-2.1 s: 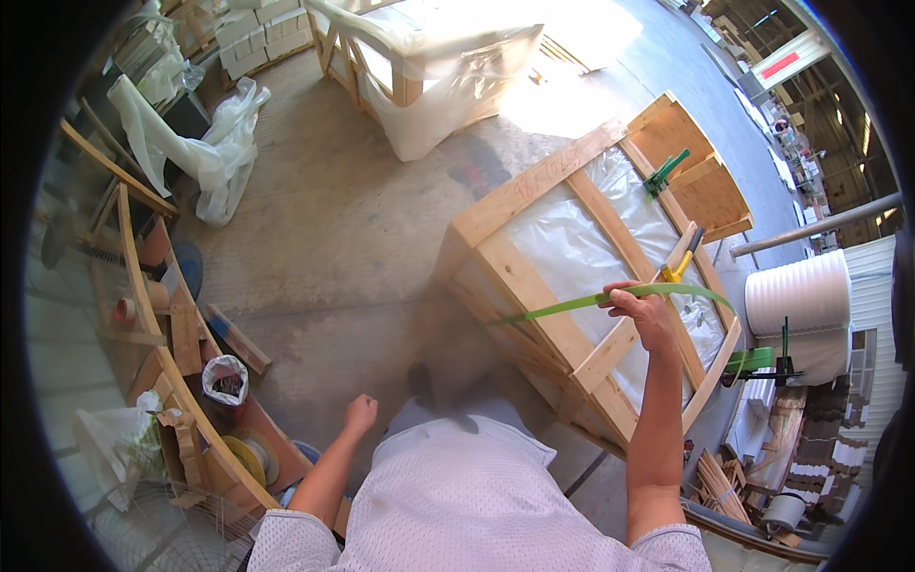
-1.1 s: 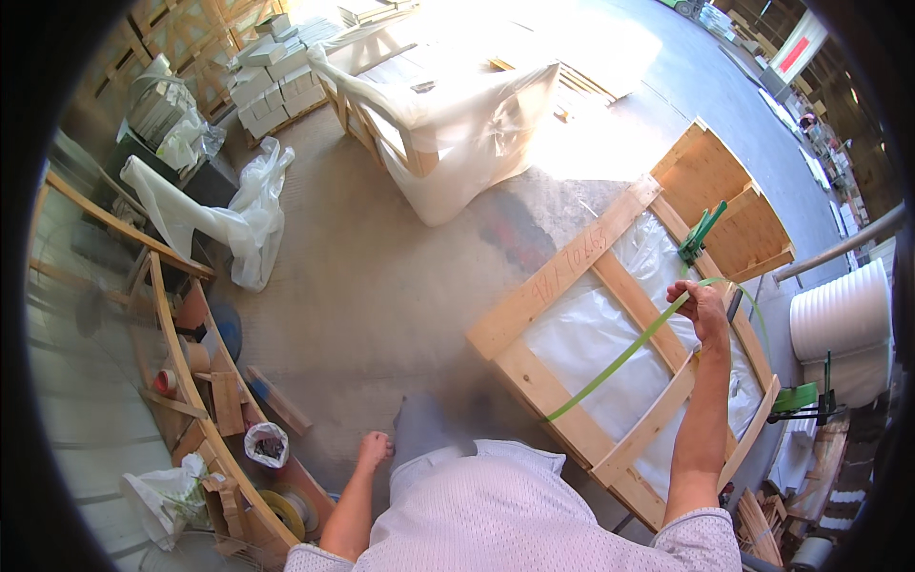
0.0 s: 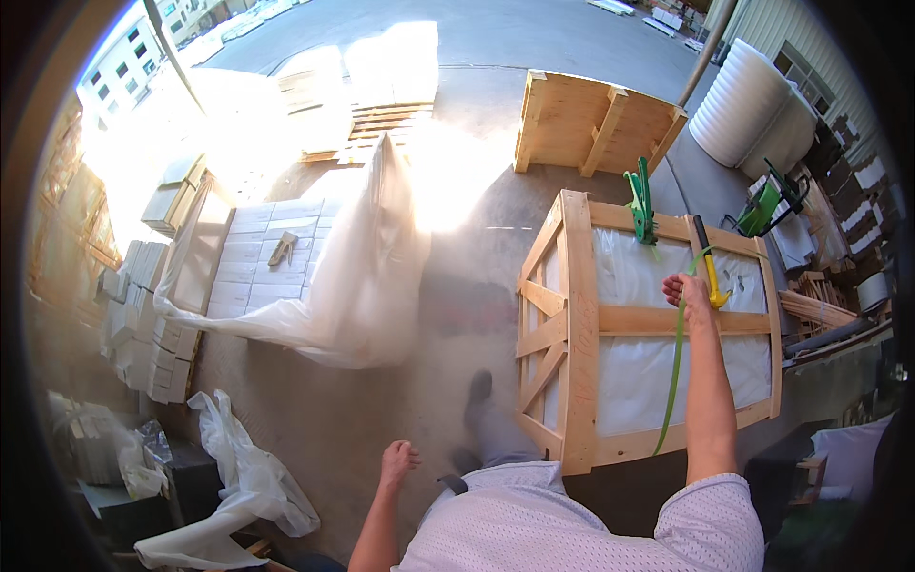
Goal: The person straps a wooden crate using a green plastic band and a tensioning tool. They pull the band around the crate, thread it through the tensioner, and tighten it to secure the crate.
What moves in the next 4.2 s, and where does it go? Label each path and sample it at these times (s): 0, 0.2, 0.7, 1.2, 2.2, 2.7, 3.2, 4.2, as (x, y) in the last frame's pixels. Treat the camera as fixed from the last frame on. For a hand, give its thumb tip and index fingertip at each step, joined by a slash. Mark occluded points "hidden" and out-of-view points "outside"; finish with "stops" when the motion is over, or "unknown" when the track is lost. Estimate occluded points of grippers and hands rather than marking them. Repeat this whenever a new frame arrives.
green plastic strapping band: (682, 300) (682, 288) (697, 249) (702, 256) (658, 210) (660, 227) (656, 268) (657, 257)
left hand: (408, 444)/(412, 444) (417, 408)/(421, 410) (419, 309)/(422, 315) (444, 184)/(442, 193) (633, 156)/(632, 162) (664, 199)/(662, 203) (648, 194)/(643, 196) (641, 192)/(639, 195)
right hand: (679, 273)/(671, 278) (678, 259)/(669, 264) (691, 242)/(682, 247) (701, 250)/(693, 257) (659, 202)/(655, 211) (661, 203)/(653, 214) (652, 294)/(650, 290) (648, 278)/(645, 280)

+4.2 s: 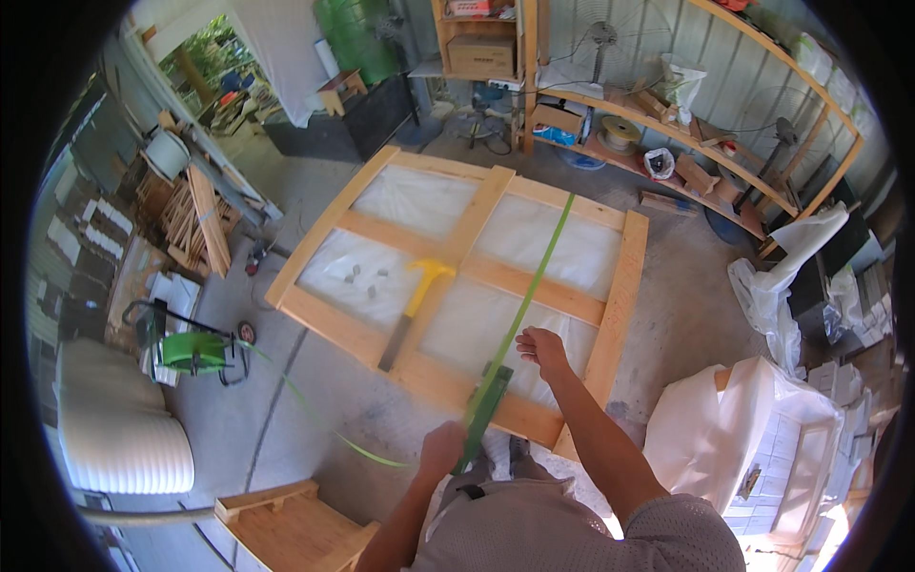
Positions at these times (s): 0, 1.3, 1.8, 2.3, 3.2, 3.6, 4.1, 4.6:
green plastic strapping band: (508, 343) (515, 370) (516, 386) (499, 373) (473, 356) (454, 349) (464, 370) (455, 379)
left hand: (461, 436)/(463, 434) (404, 501)/(402, 508) (442, 548)/(442, 557) (440, 435)/(437, 430) (473, 368)/(472, 370) (454, 358)/(454, 364) (458, 382)/(458, 387) (456, 387)/(452, 389)
right hand: (530, 327)/(523, 332) (522, 357)/(514, 366) (519, 370)/(511, 379) (498, 372)/(489, 380) (477, 419)/(504, 424) (489, 414)/(506, 422) (485, 408)/(495, 419) (484, 404)/(490, 420)

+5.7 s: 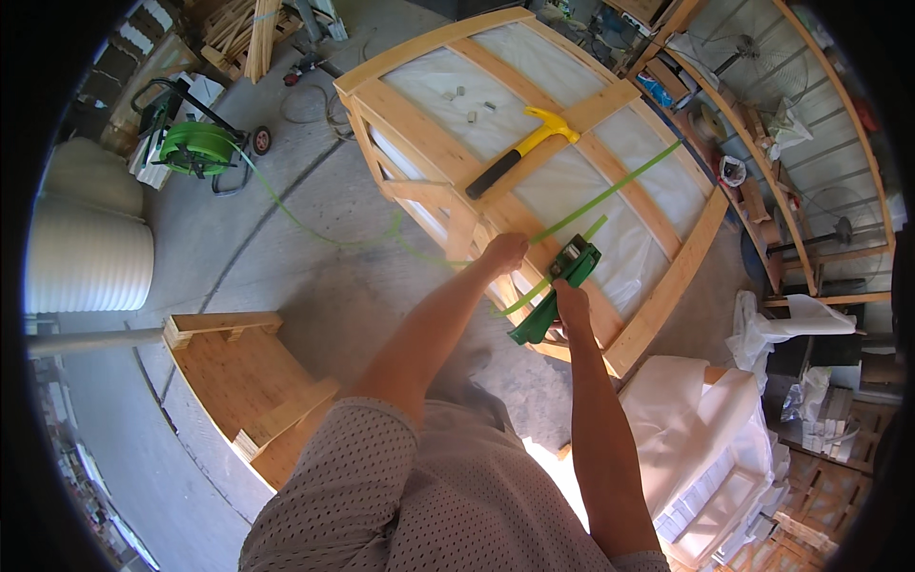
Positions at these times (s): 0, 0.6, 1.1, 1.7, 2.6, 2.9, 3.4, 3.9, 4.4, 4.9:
green plastic strapping band: (532, 240) (531, 250) (532, 252) (534, 250) (573, 245) (573, 245) (573, 240) (576, 232) (584, 232) (584, 228)
left hand: (521, 261)/(519, 255) (528, 257)/(523, 262) (524, 258)/(518, 263) (525, 257)/(517, 265) (522, 294)/(523, 293) (535, 277)/(532, 281) (532, 275)/(532, 278) (535, 268)/(541, 250) (546, 271)/(555, 250) (536, 270)/(545, 250)
right hand: (557, 281)/(552, 294) (559, 286)/(555, 302) (558, 290)/(553, 307) (556, 290)/(552, 309) (548, 280)/(543, 305) (549, 283)/(553, 296) (569, 286)/(565, 294) stops

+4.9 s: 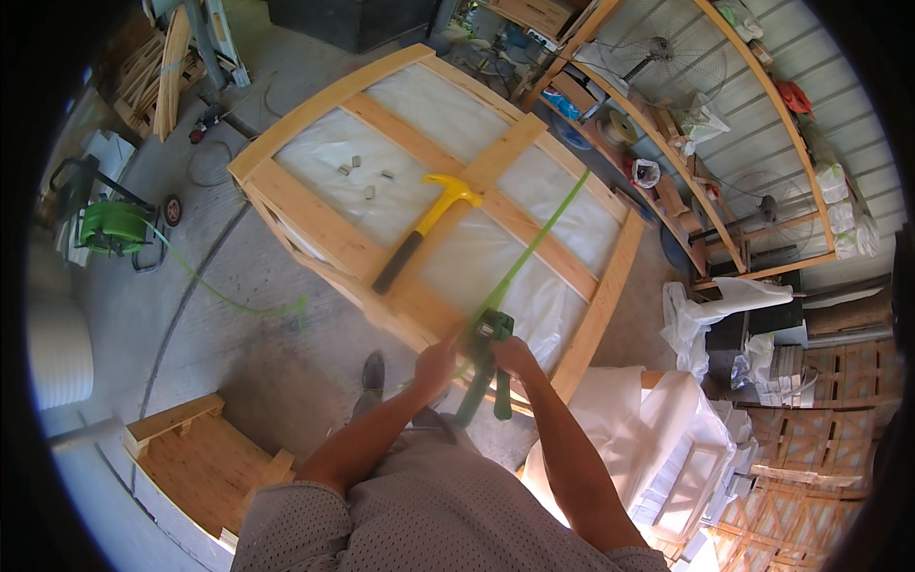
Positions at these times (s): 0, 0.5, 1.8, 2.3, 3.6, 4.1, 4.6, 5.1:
green plastic strapping band: (496, 296) (497, 301) (504, 302) (505, 303) (535, 260) (538, 259) (526, 271) (515, 283)
green strap tensioning tool: (490, 356) (491, 356) (491, 346) (491, 350) (474, 344) (478, 341) (479, 340) (492, 338)
left hand: (455, 346)/(460, 325) (459, 348)/(464, 329) (482, 361)/(486, 346) (475, 379)/(470, 349) (464, 369)/(452, 360) (467, 368)/(457, 362) (472, 367)/(461, 361) (475, 377)/(466, 367)
right hand: (494, 355)/(493, 359) (492, 348)/(499, 359) (492, 350)/(491, 353) (487, 349)/(494, 355) (538, 275)/(535, 269) (543, 274)/(540, 267) (538, 281)/(536, 282) (491, 352)/(496, 345)

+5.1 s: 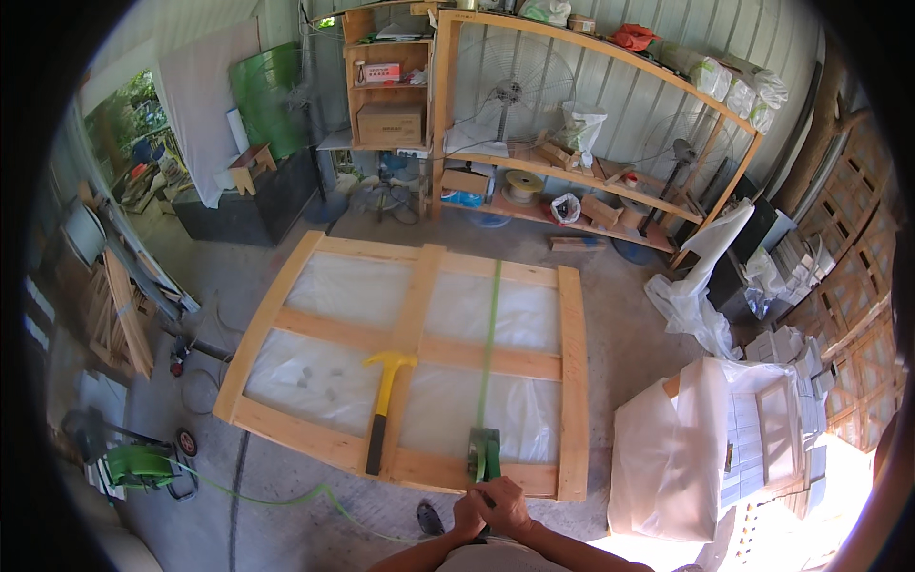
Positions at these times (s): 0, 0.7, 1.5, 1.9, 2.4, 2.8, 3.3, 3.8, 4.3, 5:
green plastic strapping band: (483, 400) (483, 400) (483, 400) (483, 400) (483, 400) (483, 400) (483, 400) (483, 400) (483, 400) (473, 439)
left hand: (494, 496)/(482, 492) (489, 498)/(478, 495) (502, 498)/(503, 505) (501, 507)/(504, 512) (506, 505)/(504, 520) (503, 497)/(502, 508) (484, 514)/(479, 519) (500, 517)/(495, 523) (495, 526)/(495, 515) (396, 500)/(403, 503)
right hand: (477, 484)/(479, 476) (499, 380)/(499, 380) (491, 480)/(491, 478) (500, 453)/(497, 450) (511, 398)/(508, 398) (510, 388)/(508, 389) (514, 384)/(509, 385) (517, 388)/(514, 389) (514, 386)/(511, 385) (481, 471)/(481, 465)

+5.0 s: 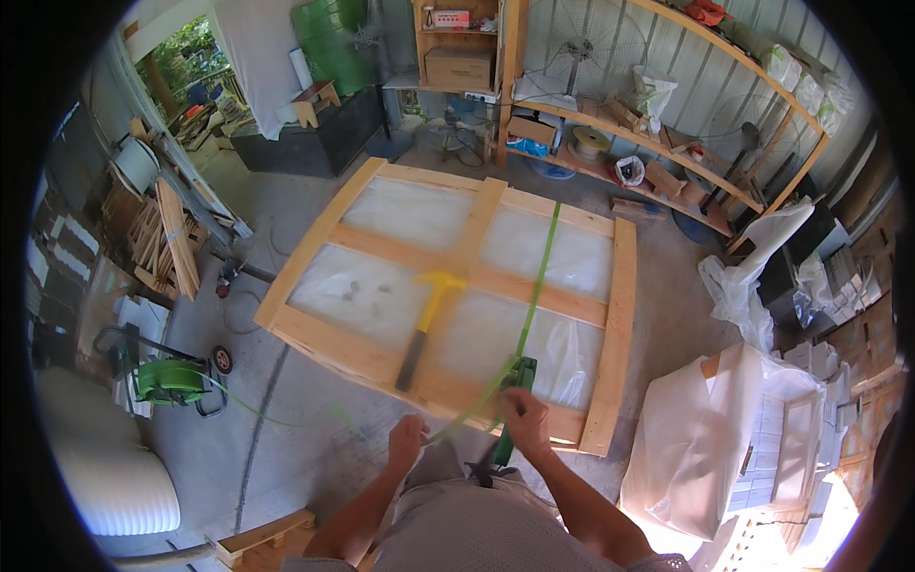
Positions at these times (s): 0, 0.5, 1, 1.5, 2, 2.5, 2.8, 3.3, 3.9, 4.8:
green plastic strapping band: (508, 369) (521, 342) (521, 342) (521, 342) (521, 342) (521, 342) (521, 342) (521, 342) (521, 342) (517, 351)
small metal strap seal: (377, 309) (377, 309) (371, 306) (365, 303) hidden hidden hidden (510, 367) (515, 381) (529, 353)
left hand: (419, 421)/(425, 426) (380, 343)/(377, 344) (386, 313)/(379, 314) (367, 307)/(370, 311) (369, 299)/(374, 306) (388, 296)/(391, 301) (412, 299)/(416, 309) (502, 370)/(506, 386) (506, 374)/(508, 389) (511, 360)/(513, 366)
right hand: (510, 399)/(511, 394) (500, 429)/(499, 427) (506, 427)/(504, 425) (482, 460)/(478, 454) (513, 500)/(505, 496) (498, 491)/(494, 488) (496, 460)/(491, 453) (513, 381)/(499, 382) (519, 386)/(521, 373) (530, 351)/(526, 356)

